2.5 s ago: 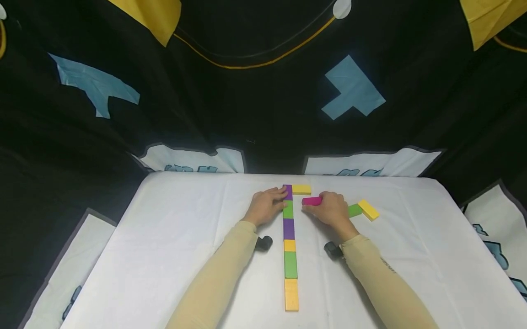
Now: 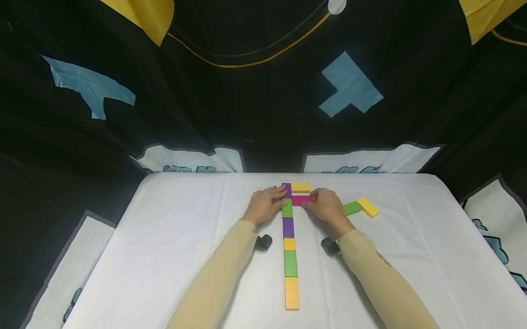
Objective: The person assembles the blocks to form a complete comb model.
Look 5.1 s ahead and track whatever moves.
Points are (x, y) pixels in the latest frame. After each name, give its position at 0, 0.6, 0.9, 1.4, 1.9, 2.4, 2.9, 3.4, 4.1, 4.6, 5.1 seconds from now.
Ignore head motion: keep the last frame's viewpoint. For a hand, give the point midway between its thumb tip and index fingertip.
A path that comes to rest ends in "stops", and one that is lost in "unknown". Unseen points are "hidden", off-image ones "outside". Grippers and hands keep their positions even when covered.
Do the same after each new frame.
right hand: (301, 199) (301, 199) (302, 197) (315, 195) (331, 197) (341, 202) (344, 207) (344, 206) (339, 208) stops

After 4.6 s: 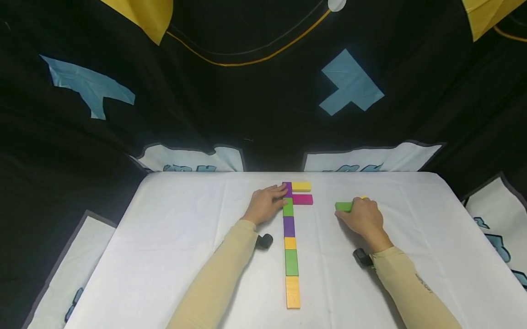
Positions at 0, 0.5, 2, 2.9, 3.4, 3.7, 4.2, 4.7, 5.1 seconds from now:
green rectangular block: (345, 207) (344, 205) (317, 211) (308, 216) stops
right hand: (339, 208) (338, 204) (311, 211) (301, 218) (302, 214) (303, 214) (302, 215) (302, 215) (315, 205)

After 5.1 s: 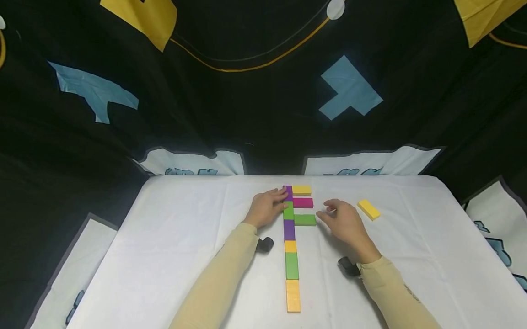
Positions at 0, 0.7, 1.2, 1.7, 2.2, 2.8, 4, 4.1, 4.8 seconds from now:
yellow rectangular block: (369, 209) (369, 208) (369, 208) (368, 209) (369, 209) (368, 209) (361, 211) (359, 214) (343, 224)
right hand: (315, 208) (345, 204) (361, 203) (364, 208) (365, 207) (361, 209) (353, 211) (351, 213) (336, 224)

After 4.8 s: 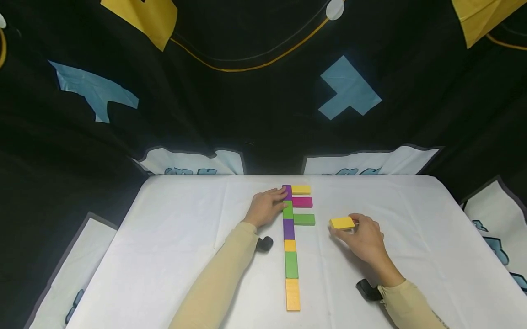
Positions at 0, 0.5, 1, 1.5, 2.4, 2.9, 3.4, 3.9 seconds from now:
yellow rectangular block: (343, 223) (332, 228) (321, 233) (314, 233) (310, 234) (309, 236) stops
right hand: (335, 223) (324, 229) (314, 232) (306, 233) stops

